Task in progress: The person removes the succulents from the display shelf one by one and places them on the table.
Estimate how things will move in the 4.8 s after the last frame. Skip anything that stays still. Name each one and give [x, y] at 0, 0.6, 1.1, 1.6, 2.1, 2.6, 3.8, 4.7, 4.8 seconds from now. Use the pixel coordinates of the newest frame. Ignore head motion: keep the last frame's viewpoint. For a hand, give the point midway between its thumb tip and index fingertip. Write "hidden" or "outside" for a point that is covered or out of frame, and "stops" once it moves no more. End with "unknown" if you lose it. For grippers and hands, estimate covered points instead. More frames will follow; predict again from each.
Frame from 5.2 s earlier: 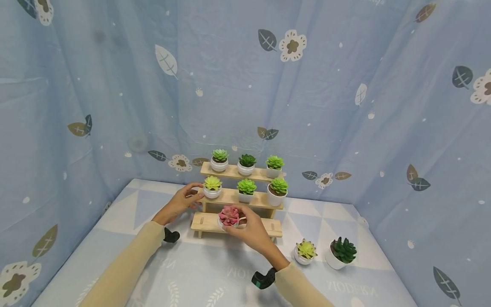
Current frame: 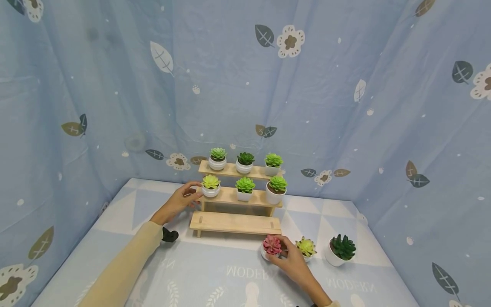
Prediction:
right hand: [266, 246] [270, 241] [277, 224] [282, 208] [281, 198] [278, 189] stops

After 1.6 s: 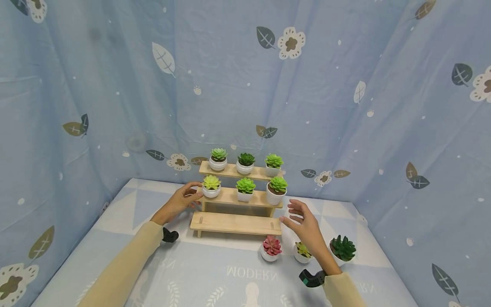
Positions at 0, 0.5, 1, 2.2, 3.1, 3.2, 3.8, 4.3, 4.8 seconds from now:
green succulent in round white pot: [277, 190] [277, 190] [276, 190] [277, 190] [278, 191] [278, 191] [276, 195] [273, 200] [270, 205]
right hand: [282, 209] [281, 199] [279, 190] [274, 188] [275, 189] [275, 189] [272, 194] [270, 198] [267, 203]

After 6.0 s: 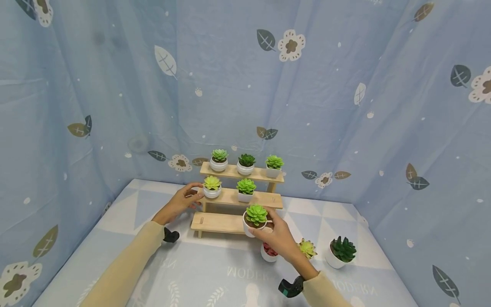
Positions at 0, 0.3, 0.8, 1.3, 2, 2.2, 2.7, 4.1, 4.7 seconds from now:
green succulent in round white pot: [255, 219] [250, 224] [244, 228] [240, 233] [238, 240] [238, 241] [239, 243] stops
right hand: [251, 218] [246, 221] [240, 225] [236, 231] [234, 237] [234, 238] [234, 240] [234, 241] [241, 225]

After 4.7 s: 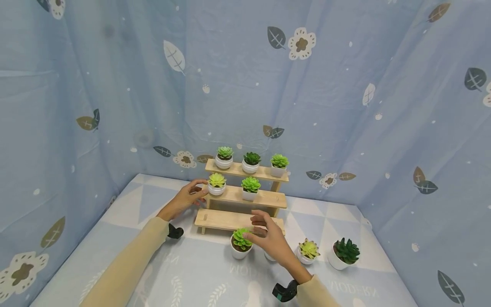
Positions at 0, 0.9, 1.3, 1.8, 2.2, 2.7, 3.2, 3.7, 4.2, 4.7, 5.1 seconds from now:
green succulent in square white pot: [250, 188] [250, 188] [250, 188] [250, 188] [250, 188] [251, 188] [250, 189] [248, 191] [243, 194] [236, 200] [226, 207]
right hand: [245, 223] [254, 190] [254, 187] [250, 186] [250, 187] [248, 188] [248, 188] [245, 191] [241, 194] [233, 199] [225, 206]

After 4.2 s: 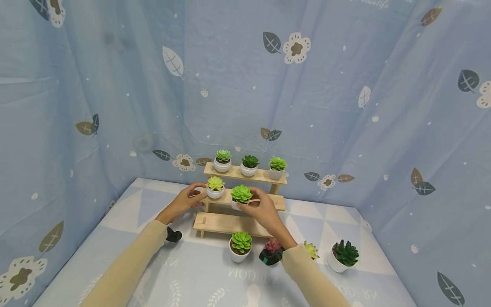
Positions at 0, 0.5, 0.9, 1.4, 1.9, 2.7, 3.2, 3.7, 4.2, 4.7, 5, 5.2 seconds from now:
green succulent in square white pot: [241, 197] [234, 202] [224, 210] [216, 217] [209, 225] [197, 236] [196, 242] stops
right hand: [239, 196] [231, 202] [223, 209] [214, 217] [207, 224] [194, 234] [192, 242] stops

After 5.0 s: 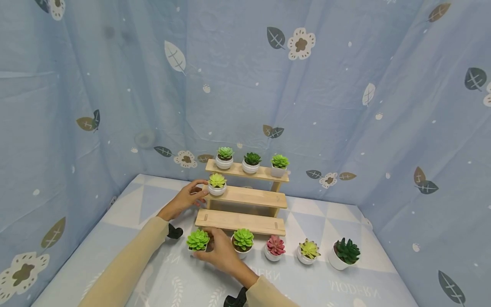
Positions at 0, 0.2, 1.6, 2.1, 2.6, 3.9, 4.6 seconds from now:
right hand: [194, 241] [194, 239] [221, 191] [225, 185] [219, 183] [215, 182] [214, 182]

